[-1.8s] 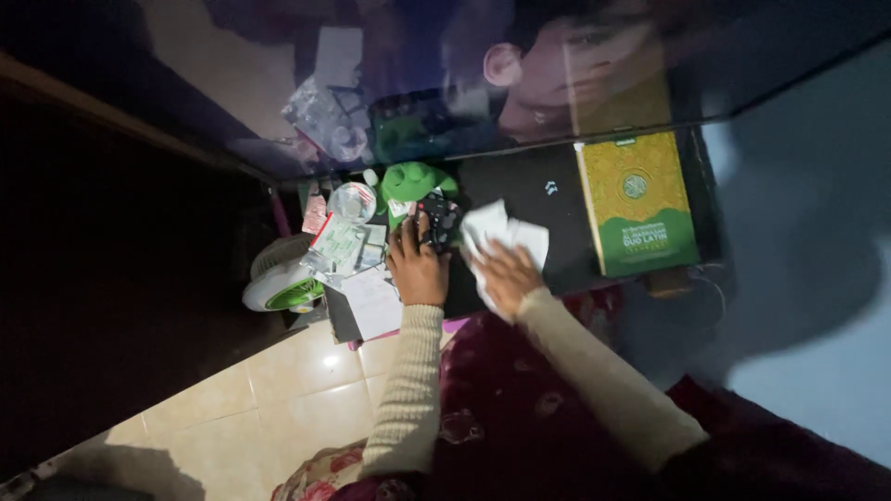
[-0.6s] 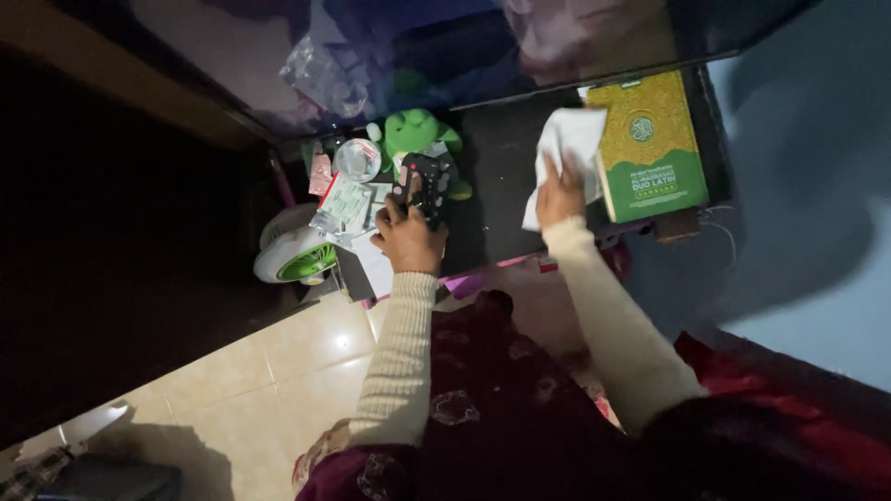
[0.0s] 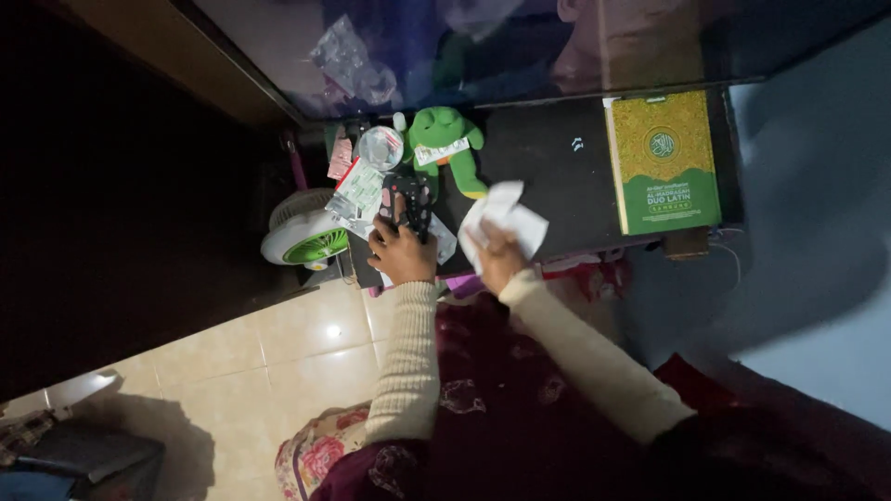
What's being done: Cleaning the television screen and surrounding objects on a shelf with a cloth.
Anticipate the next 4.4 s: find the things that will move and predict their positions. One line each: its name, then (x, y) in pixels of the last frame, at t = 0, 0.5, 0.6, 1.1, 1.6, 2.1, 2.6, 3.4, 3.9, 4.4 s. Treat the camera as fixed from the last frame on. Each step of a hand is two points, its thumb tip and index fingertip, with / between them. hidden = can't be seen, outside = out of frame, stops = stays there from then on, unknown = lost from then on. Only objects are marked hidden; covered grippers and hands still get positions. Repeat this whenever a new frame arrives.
white cleaning cloth: (503, 225) (568, 140) (552, 130) (544, 151) (509, 134) (525, 141) (564, 149) (500, 146) (467, 139) (468, 142)
green frog plush toy: (444, 146) (444, 146) (444, 146) (450, 146) (453, 151) (461, 176) (446, 189) (422, 181) (427, 184) (404, 218)
black remote control: (415, 203) (415, 202) (419, 200) (430, 250) stops
black Mickey-patterned pouch: (395, 203) (391, 208) (393, 209) (391, 240) stops
left hand: (430, 240)/(401, 220) (428, 227)/(392, 195) (432, 224)/(395, 190) (448, 150)/(429, 109) (454, 162)/(425, 131) (460, 200)/(441, 172) (435, 205)/(408, 187) (408, 196)/(383, 168) (401, 197)/(394, 157) (383, 247)/(377, 177)
right hand: (484, 249)/(466, 231) (525, 141)/(546, 106) (508, 119)/(527, 91) (513, 163)/(518, 134) (501, 147)/(527, 115) (517, 168)/(507, 145) (531, 160)/(541, 126) (455, 149)/(467, 113) (430, 125)/(441, 123) (443, 148)/(436, 131)

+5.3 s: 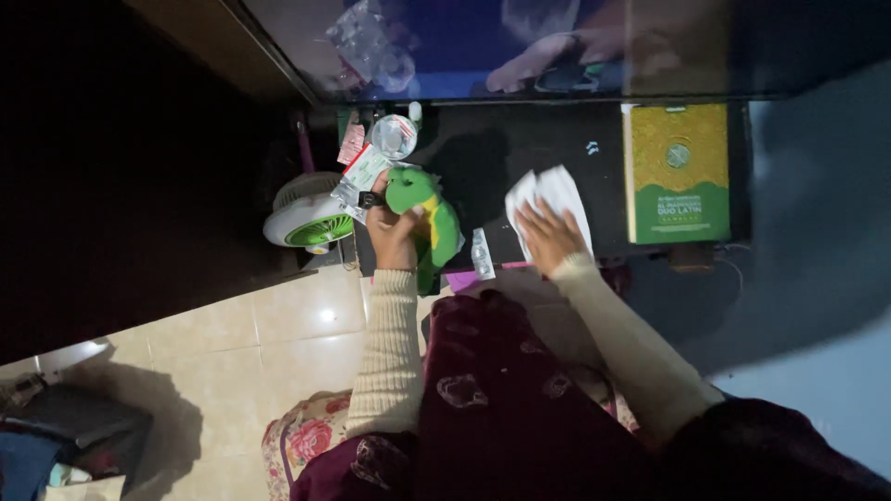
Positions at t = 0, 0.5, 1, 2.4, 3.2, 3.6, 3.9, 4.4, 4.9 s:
white cleaning cloth: (548, 209) (554, 219) (592, 204) (576, 300) (599, 242) (596, 257) (621, 247) (634, 155) (629, 167)
green frog plush toy: (423, 218) (546, 189) (566, 221) (597, 148) stops
left hand: (417, 207)/(396, 170) (558, 195)/(534, 157) (561, 219)/(557, 207) (573, 163)/(544, 161) (576, 180)/(565, 168) (577, 175)/(561, 158) (579, 189)/(565, 179) (582, 184)/(571, 165) (569, 184)/(566, 164)
right hand: (524, 235)/(516, 212) (548, 225)/(557, 190) (590, 210)/(575, 203) (612, 310)/(593, 305) (619, 262)/(607, 262) (620, 265)/(607, 265) (651, 260)/(632, 258) (617, 183)/(620, 163) (588, 195)/(595, 166)

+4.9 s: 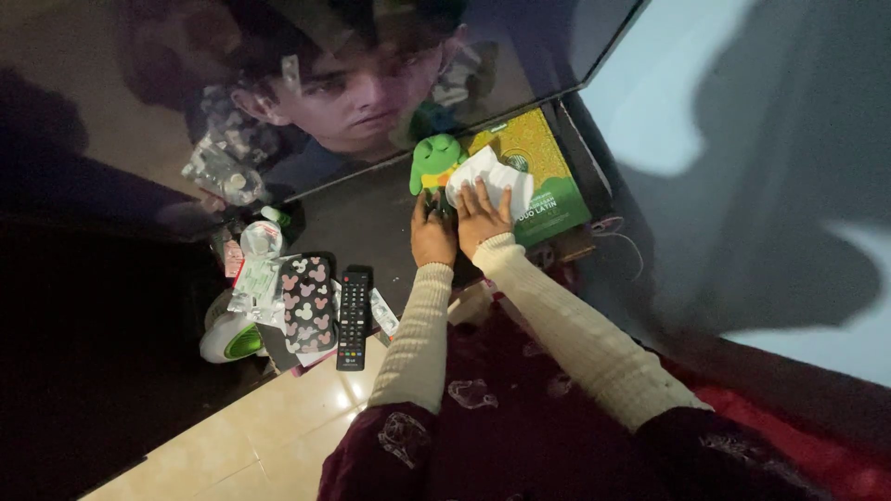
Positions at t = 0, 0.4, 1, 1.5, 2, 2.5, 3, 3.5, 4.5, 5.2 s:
white cleaning cloth: (490, 182) (493, 191) (458, 254) (381, 187) (357, 192) (411, 235) (476, 274) (445, 280) (511, 300) (506, 300)
black remote control: (354, 319) (354, 319) (357, 293) (335, 263) (310, 271) (337, 232) (395, 210) (402, 204) stops
black Mickey-patterned pouch: (308, 303) (308, 303) (308, 303) (308, 303) (308, 303) (308, 303) (308, 303) (309, 285) (466, 257) (480, 244)
left hand: (447, 215)/(438, 198) (426, 245)/(415, 230) (375, 301)/(364, 295) (368, 273)/(346, 267) (353, 279)/(316, 267) (366, 238)/(348, 238) (424, 222)/(389, 203) (351, 303)/(313, 298) (465, 282)/(455, 255) (485, 271)/(468, 243)
right hand: (466, 218)/(463, 191) (473, 221)/(461, 209) (445, 281)/(428, 264) (353, 202)/(359, 173) (323, 200)/(330, 183) (411, 258)/(399, 235) (478, 298)/(458, 276) (444, 282)/(427, 265) (496, 322)/(484, 312) (494, 320)/(482, 308)

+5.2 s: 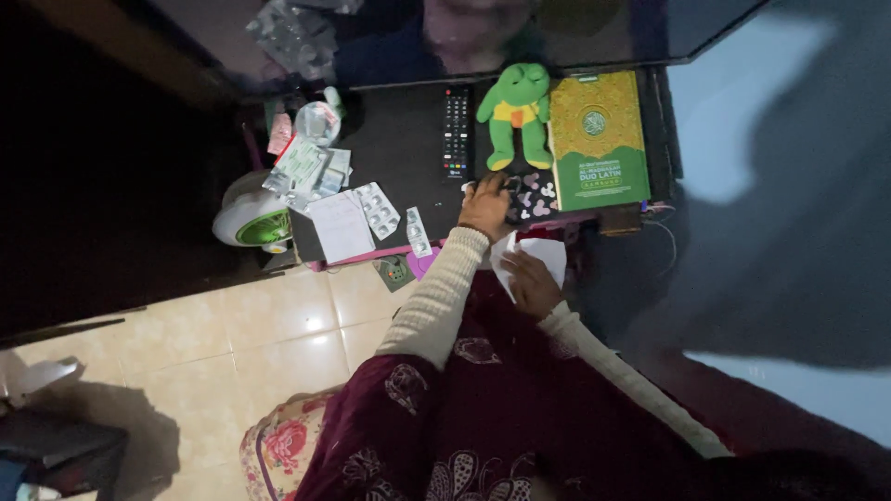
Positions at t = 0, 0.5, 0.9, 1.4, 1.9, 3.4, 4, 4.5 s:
white cleaning cloth: (529, 260) (498, 232) (456, 226) (413, 178) (407, 198) (394, 183) stops
narrow silver pill strip: (418, 232) (396, 222) hidden hidden hidden hidden hidden hidden
wide silver pill blister pack: (377, 210) (377, 210) (377, 210) (375, 209) (374, 172) hidden hidden hidden
bunch of plastic medicine packets: (302, 170) (302, 170) (302, 170) (302, 170) (302, 170) (279, 199) (252, 205) (232, 200)
left hand: (515, 226)/(505, 194) (431, 218)/(410, 208) (406, 215)/(401, 217) (328, 229)/(321, 233) (328, 213)/(322, 223) (300, 197)/(285, 191) (260, 204)/(253, 214) (246, 195)/(242, 204)
right hand: (511, 276)/(502, 261) (498, 237)/(488, 221) (458, 201)/(449, 184) (394, 210)/(381, 168) (398, 168)/(398, 160) (323, 197)/(328, 171) (340, 180)/(349, 159) (343, 160)/(343, 142)

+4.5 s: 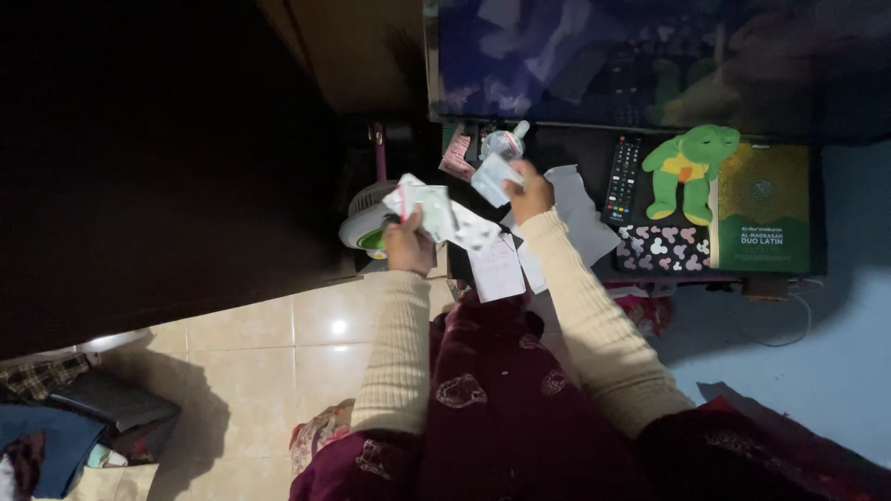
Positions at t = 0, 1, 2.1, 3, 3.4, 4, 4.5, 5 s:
white cleaning cloth: (578, 218) (566, 164) (545, 210) (587, 206) (452, 317) (637, 281) (562, 223) (547, 229)
bunch of plastic medicine packets: (432, 212) (505, 258) (466, 268) (417, 265) (503, 231) (601, 243) (566, 200) (566, 200)
left hand: (416, 205)/(412, 213) (483, 263)/(467, 249) (431, 272)/(425, 261) (377, 256)/(365, 249) (460, 219)/(449, 215) (567, 227)/(545, 218) (511, 219)/(490, 211) (499, 196)/(473, 184)
right hand: (501, 184)/(507, 168) (533, 168)/(552, 135) (514, 228)/(519, 192) (568, 221)/(581, 194) (464, 333)/(453, 321) (653, 285)/(644, 268) (546, 235)/(542, 222) (517, 142)/(517, 132)

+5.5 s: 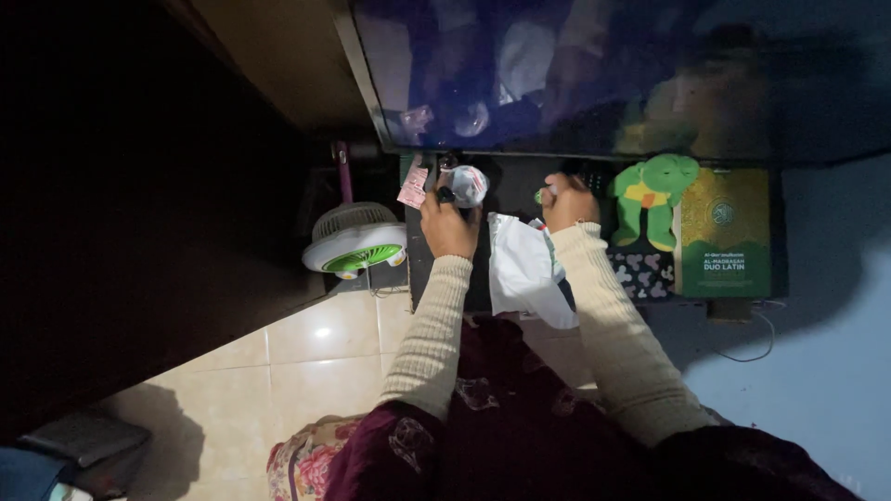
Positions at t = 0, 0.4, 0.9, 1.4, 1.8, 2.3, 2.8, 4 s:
white cleaning cloth: (526, 269) (526, 269) (526, 269) (520, 265) (523, 289) (582, 259) (434, 174) (445, 170)
round clear plastic container: (466, 185) (459, 207) (462, 218) (458, 271) (479, 265) (503, 260) hidden hidden
small dark cosmetic tube: (445, 167) (446, 165) (519, 180) (528, 177) stops
pink pill strip: (414, 185) (414, 185) (414, 185) (414, 185) (414, 185) (414, 185) (416, 192) (390, 207)
flat green comb: (411, 169) (411, 169) (411, 169) (411, 169) (411, 169) (411, 169) (411, 169) (379, 154)
left hand: (480, 210)/(447, 186) (478, 226)/(447, 205) (473, 242)/(447, 226) (467, 292)/(442, 266) (486, 287)/(461, 256) (506, 284)/(483, 262) (413, 206)/(390, 204) (380, 214)/(369, 216)
right hand: (543, 192)/(550, 181) (452, 165)/(450, 148) (515, 183)/(519, 174) (506, 292)/(520, 259) (540, 277)/(547, 261) (587, 250)/(596, 246) (449, 186)/(440, 178) (444, 198)/(448, 157)

